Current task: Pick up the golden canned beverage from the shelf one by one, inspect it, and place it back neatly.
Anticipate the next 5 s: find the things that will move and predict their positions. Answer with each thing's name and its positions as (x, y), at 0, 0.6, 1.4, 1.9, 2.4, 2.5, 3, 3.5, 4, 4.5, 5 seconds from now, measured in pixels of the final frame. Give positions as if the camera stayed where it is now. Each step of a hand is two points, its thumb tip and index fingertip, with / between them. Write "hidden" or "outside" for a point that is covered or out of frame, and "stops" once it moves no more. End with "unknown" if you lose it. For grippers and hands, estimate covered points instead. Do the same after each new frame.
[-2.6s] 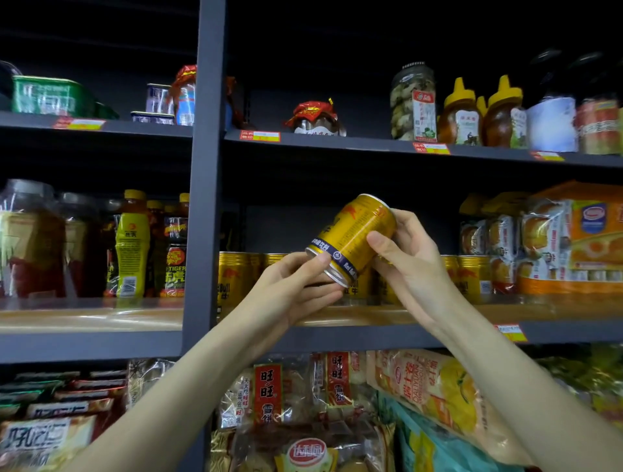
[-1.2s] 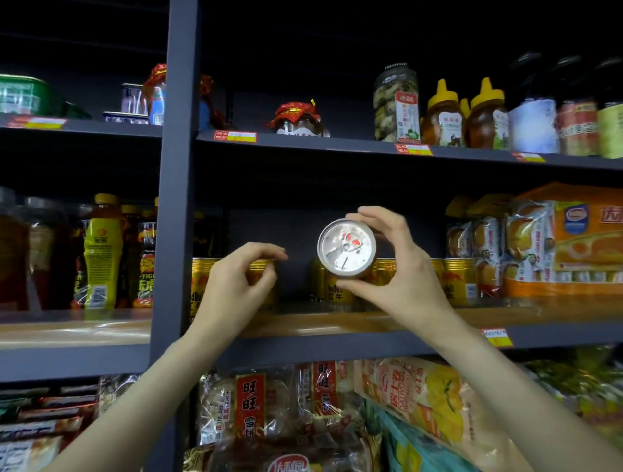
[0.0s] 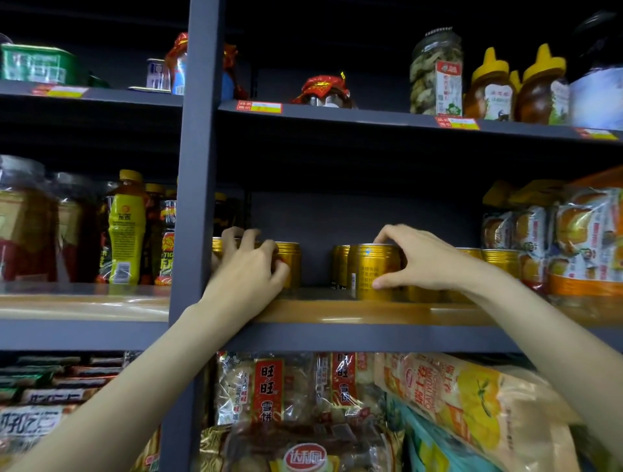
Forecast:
golden Red Bull can: (344, 267) (344, 267) (314, 220) (367, 194) (368, 204) (368, 196) (369, 224) (356, 206) (389, 226) (381, 219) (323, 252)
left hand: (281, 256)/(275, 243) (255, 252)/(254, 221) (263, 251)/(261, 230) (373, 256)/(339, 226) (355, 261)/(330, 195) (347, 238)/(328, 200) (336, 264)/(324, 188) (360, 252)/(336, 174) (341, 275)/(348, 230) (283, 238)/(294, 220) (273, 250)/(277, 228)
right hand: (365, 280)/(370, 248) (348, 260)/(346, 223) (296, 233)/(304, 200) (378, 202)/(378, 197) (377, 207)/(361, 205) (370, 215)/(371, 198) (382, 224)/(371, 221) (381, 248)/(373, 220) (392, 228)/(394, 206) (357, 264)/(373, 192) (308, 257)/(315, 225)

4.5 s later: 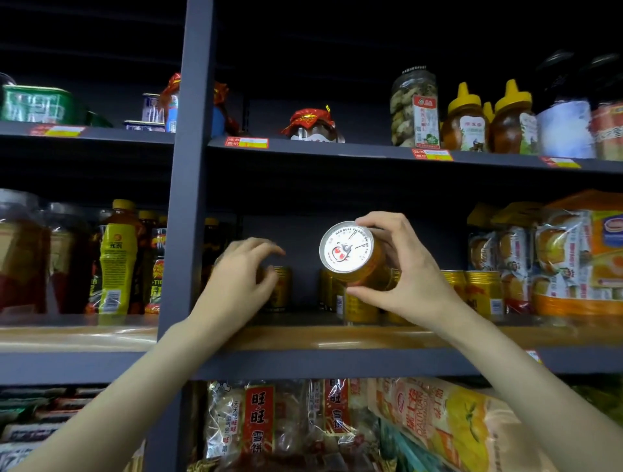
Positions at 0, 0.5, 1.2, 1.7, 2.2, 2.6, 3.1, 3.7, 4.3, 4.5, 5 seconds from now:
golden Red Bull can: (354, 254) (310, 279) (314, 292) stops
golden Red Bull can: (277, 288) (277, 288) (274, 287) (277, 289) (293, 249) (360, 264) (346, 275) (348, 261) (377, 260) (381, 262) (339, 263)
left hand: (272, 264)/(282, 246) (262, 276)/(267, 254) (278, 279)/(271, 245) (274, 288)/(266, 254) (269, 267)/(263, 235) (359, 292)/(324, 228) (323, 311)/(312, 236) (361, 303)/(331, 200) (328, 302)/(333, 254) (296, 290)/(310, 264) (265, 284)/(267, 251)
right hand: (342, 290)/(354, 222) (297, 281)/(304, 249) (278, 295)/(255, 259) (279, 298)/(254, 262) (289, 263)/(289, 211) (374, 273)/(376, 232) (378, 277)/(367, 251) (376, 273)/(350, 260) (389, 264)/(406, 225) (358, 292)/(399, 231) (326, 252)/(339, 223)

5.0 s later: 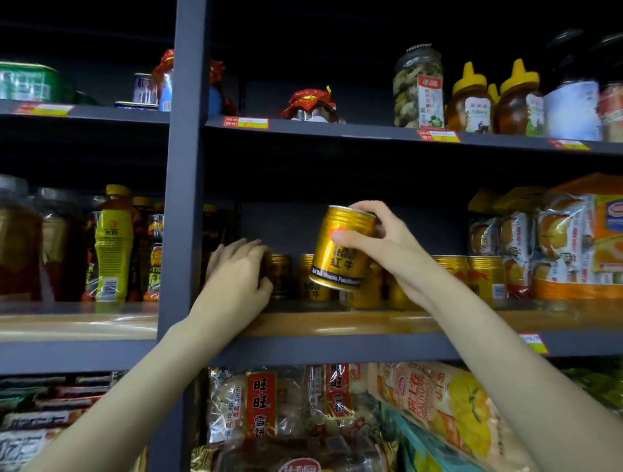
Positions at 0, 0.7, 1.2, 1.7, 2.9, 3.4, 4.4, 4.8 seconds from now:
golden Red Bull can: (343, 248) (316, 281) (317, 277) (321, 285) stops
golden Red Bull can: (279, 275) (279, 275) (279, 275) (279, 275) (283, 236) (339, 233) (327, 247) (326, 247)
left hand: (266, 271)/(268, 237) (249, 263)/(267, 237) (251, 264)/(266, 238) (285, 233)/(279, 205) (263, 233)/(255, 218) (328, 277)/(313, 218) (294, 257)/(301, 225) (305, 283)/(301, 223)
right hand: (329, 237)/(342, 207) (305, 295)/(311, 256) (318, 291)/(316, 246) (294, 250)/(284, 226) (282, 241)/(269, 209) (357, 230)/(350, 195) (342, 256)/(358, 221) (347, 255)/(353, 230)

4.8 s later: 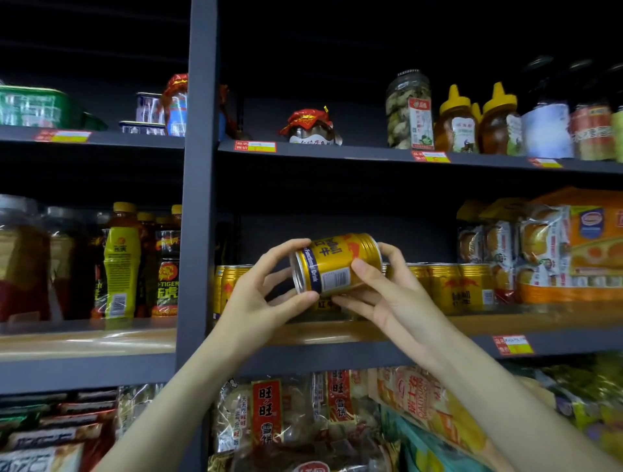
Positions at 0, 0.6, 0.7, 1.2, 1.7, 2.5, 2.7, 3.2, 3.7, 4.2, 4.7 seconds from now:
golden Red Bull can: (336, 264) (355, 252) (353, 254) (332, 247) (339, 243) (327, 259) (323, 284) (322, 292) (323, 290) (325, 297) (325, 297)
golden Red Bull can: hidden hidden hidden hidden hidden hidden hidden (266, 293) (273, 294) (299, 285) (333, 253)
left hand: (317, 297)/(311, 241) (304, 308)/(307, 275) (315, 307)/(311, 269) (311, 265)/(315, 268) (312, 266)/(308, 247) (270, 258)/(283, 236) (267, 278)/(270, 248) (277, 289)/(264, 255) (284, 290)/(268, 251) (307, 302)/(296, 240) (320, 285)/(301, 237)
right hand: (355, 269)/(356, 245) (336, 288)/(368, 212) (339, 282)/(375, 204) (367, 226)/(342, 229) (350, 210)/(350, 216) (307, 247)/(328, 225) (300, 279)/(318, 258) (315, 300)/(318, 264) (319, 283)/(300, 254) (304, 263)/(297, 257) (355, 226)/(343, 228)

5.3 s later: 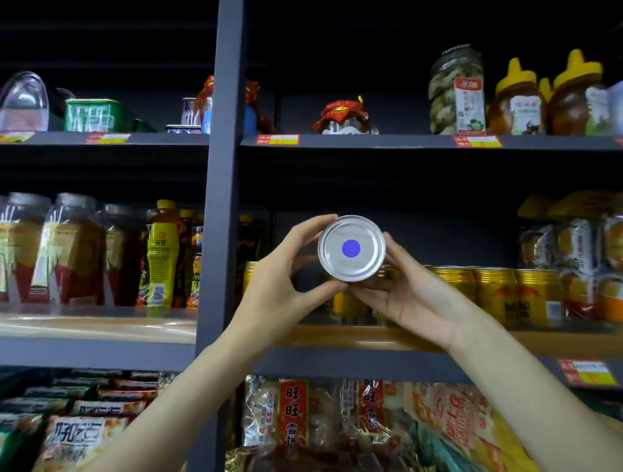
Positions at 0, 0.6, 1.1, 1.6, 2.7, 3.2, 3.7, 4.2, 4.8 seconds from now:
golden Red Bull can: (349, 302) (349, 302) (349, 302) (349, 302) (349, 302) (349, 302) (349, 289) (345, 297) (345, 297)
golden Red Bull can: (352, 249) (344, 242) (348, 238) (337, 250) (307, 283) stops
golden Red Bull can: (253, 277) (253, 277) (253, 277) (253, 277) hidden hidden (276, 285) (306, 276) (356, 243)
left hand: (348, 283)/(335, 215) (330, 260)/(335, 245) (313, 275)/(317, 234) (349, 300)/(326, 223) (278, 274)/(272, 242) (273, 286)/(269, 256) (275, 277)/(285, 256) (314, 284)/(291, 236) (355, 272)/(324, 221)
right hand: (376, 235)/(350, 242) (361, 258)/(380, 219) (342, 278)/(380, 196) (385, 228)/(370, 231) (291, 275)/(303, 256) (308, 282)/(310, 258) (341, 285)/(338, 258) (358, 256)/(351, 247) (384, 211)/(372, 221)

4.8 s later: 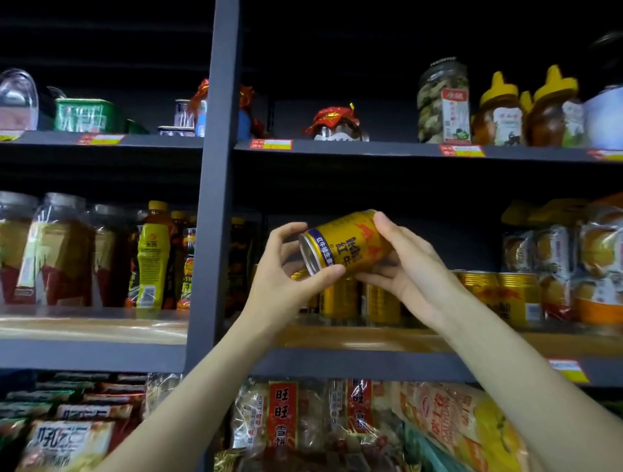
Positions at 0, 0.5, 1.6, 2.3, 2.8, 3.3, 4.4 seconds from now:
golden Red Bull can: (346, 246) (334, 246) (333, 255) (361, 247) (353, 248) (354, 258) (302, 290)
left hand: (345, 274)/(315, 225) (355, 284)/(335, 195) (344, 286)/(306, 218) (302, 279)/(312, 253) (299, 280)/(307, 251) (290, 276)/(300, 253) (279, 279)/(273, 252)
right hand: (373, 216)/(362, 225) (371, 237)/(351, 250) (360, 241)/(340, 241) (345, 283)/(377, 209) (355, 253)/(392, 201) (380, 230)/(357, 235) (297, 304)/(307, 267)

